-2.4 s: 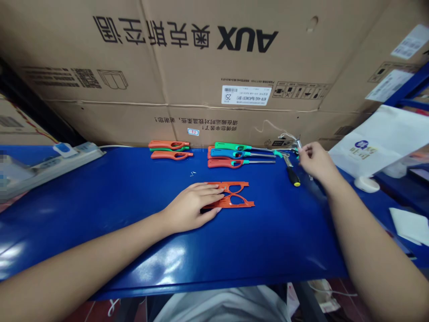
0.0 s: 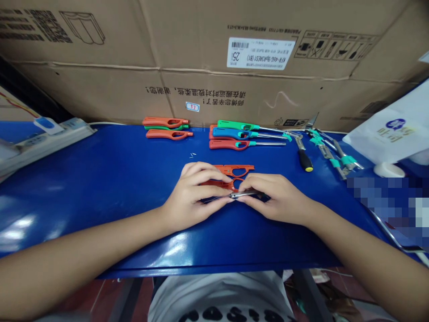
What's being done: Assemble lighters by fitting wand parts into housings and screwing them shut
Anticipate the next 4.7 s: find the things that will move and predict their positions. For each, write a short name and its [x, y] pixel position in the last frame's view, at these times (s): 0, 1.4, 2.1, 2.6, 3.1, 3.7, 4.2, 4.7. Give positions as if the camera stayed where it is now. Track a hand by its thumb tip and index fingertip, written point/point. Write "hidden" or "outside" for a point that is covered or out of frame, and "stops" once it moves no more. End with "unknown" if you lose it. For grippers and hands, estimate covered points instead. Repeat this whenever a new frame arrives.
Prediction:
metal lighter wand with wires and teal clip: [249, 194] [270, 177] [270, 184] [269, 185] [269, 186] [261, 183] stops
left hand: [231, 198]/[232, 195] [223, 183]/[233, 179] [226, 185]/[232, 182] [226, 193]/[233, 183] [224, 194]/[229, 185] [219, 192]/[223, 187] stops
right hand: [240, 200]/[241, 199] [257, 181]/[272, 181] [263, 189]/[273, 185] [264, 190]/[274, 188] [262, 190]/[273, 188] [252, 187]/[258, 186] [255, 186]/[255, 190] [255, 188]/[256, 190]

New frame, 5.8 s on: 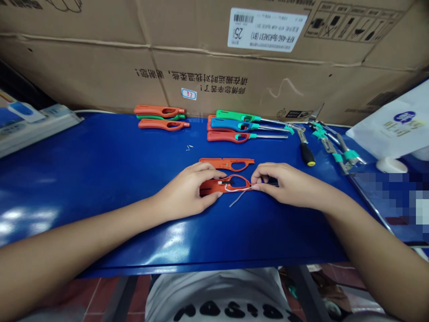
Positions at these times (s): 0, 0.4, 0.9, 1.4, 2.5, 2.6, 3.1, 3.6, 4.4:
left hand: [219, 193]/[228, 179] [223, 185]/[227, 182] [221, 186]/[229, 181] [222, 186]/[230, 181] [219, 182]/[230, 177] [218, 182]/[230, 177] [218, 186]/[231, 183] [219, 191]/[229, 189] [218, 190]/[229, 189]
right hand: [253, 185]/[254, 188] [250, 188]/[250, 189] [248, 189]/[255, 191] [249, 189]/[257, 192] [266, 157]/[272, 165] [282, 141]/[287, 151] [320, 137]/[315, 129] [316, 141]/[309, 132] [314, 142]/[311, 141]

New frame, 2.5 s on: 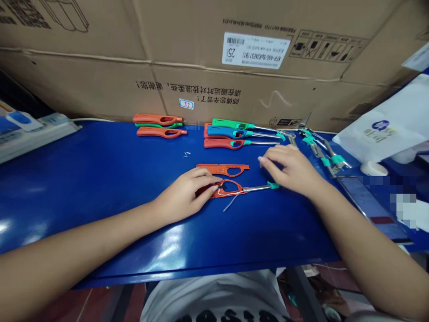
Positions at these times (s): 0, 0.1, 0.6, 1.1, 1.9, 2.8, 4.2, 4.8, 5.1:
metal lighter wand with wires and teal clip: [263, 188] [263, 188] [263, 188] [263, 188] [263, 188] [263, 188] [258, 188] [258, 191] [257, 194]
teal plastic trigger: hidden hidden hidden hidden hidden [258, 164] [233, 186] [231, 189] [228, 191]
left hand: [216, 187]/[227, 182] [215, 187]/[226, 182] [215, 192]/[228, 188] [216, 196]/[226, 194] [216, 196]/[226, 194] [217, 195]/[228, 194] [221, 199]/[222, 189] stops
right hand: [260, 163]/[266, 170] [274, 148]/[279, 157] [309, 144]/[305, 136] [306, 147]/[300, 139] [304, 148]/[301, 147] [265, 162]/[263, 163] [242, 189]/[241, 191] [241, 192]/[241, 195] [238, 195]/[238, 198]

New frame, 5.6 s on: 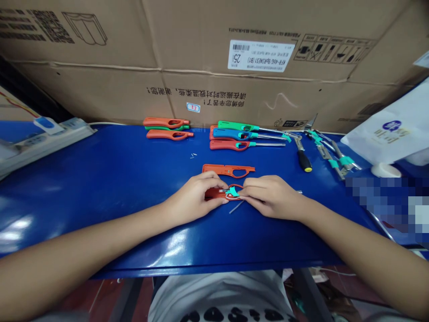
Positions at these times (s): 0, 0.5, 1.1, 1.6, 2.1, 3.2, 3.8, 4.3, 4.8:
metal lighter wand with wires and teal clip: [268, 194] [267, 194] [264, 189] [255, 197] [256, 195] [255, 192] stops
teal plastic trigger: [233, 191] [232, 192] [230, 198] [233, 200] [233, 197] [229, 193] stops
left hand: [227, 199]/[230, 192] [227, 198]/[229, 192] [230, 204]/[235, 191] [229, 198]/[232, 196] [229, 194]/[233, 188] [220, 203]/[227, 201] [221, 201]/[227, 200] [222, 200]/[228, 198] [223, 197]/[228, 196]
right hand: [243, 198]/[240, 199] [244, 197]/[241, 200] [242, 202]/[240, 204] [241, 203]/[239, 196] [241, 198]/[234, 189] [250, 205]/[240, 201] stops

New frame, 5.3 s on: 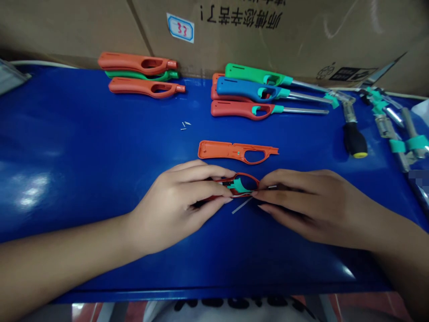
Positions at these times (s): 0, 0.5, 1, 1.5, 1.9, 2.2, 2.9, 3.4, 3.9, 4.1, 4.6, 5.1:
orange lighter housing half: [225, 185] [225, 186] [226, 183] [225, 183] [224, 182] [224, 182] [224, 182] [231, 183] [235, 184] [236, 183] [229, 186] [230, 182]
metal lighter wand with wires and teal clip: [276, 187] [276, 187] [278, 183] [293, 173] [292, 172] [294, 173] [294, 173] [290, 184] [304, 183] [307, 185] [306, 181] [312, 182]
left hand: [230, 198]/[236, 196] [229, 198]/[236, 195] [230, 198]/[241, 195] [230, 197]/[240, 195] [229, 198]/[237, 194] [231, 196]/[238, 193] [228, 196]/[236, 195] [228, 198]/[237, 193] [229, 200]/[233, 193] [226, 201]/[230, 193] [225, 197]/[229, 185] [224, 195]/[232, 181]
right hand: [268, 208]/[253, 198] [268, 207]/[252, 197] [268, 208]/[251, 197] [267, 211]/[249, 195] [266, 213]/[247, 192] [268, 215]/[248, 194] [268, 209]/[252, 194] [272, 203]/[257, 196] [261, 206]/[237, 191] [260, 205]/[235, 192] [261, 205]/[236, 191] [263, 201]/[236, 186]

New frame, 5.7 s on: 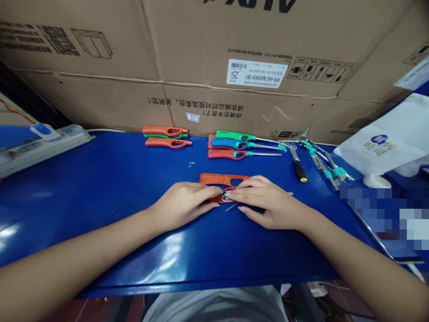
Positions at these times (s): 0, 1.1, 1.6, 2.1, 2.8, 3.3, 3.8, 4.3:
clear lighter gas tank: [293, 152] [297, 154] [291, 158] [291, 151] [231, 201] [222, 198] [216, 196] [216, 198]
left hand: [217, 204]/[220, 198] [214, 203]/[227, 199] [214, 205]/[228, 200] [214, 205]/[228, 200] [225, 207]/[234, 199] [223, 203]/[230, 196] [219, 200]/[222, 193] [219, 203]/[222, 197]
right hand: [243, 211]/[227, 200] [293, 159]/[292, 154] [291, 160]/[291, 159] [286, 148]/[288, 151] [235, 206]/[231, 200] [236, 208]/[232, 195] [239, 204]/[238, 206] [239, 198]/[244, 200]

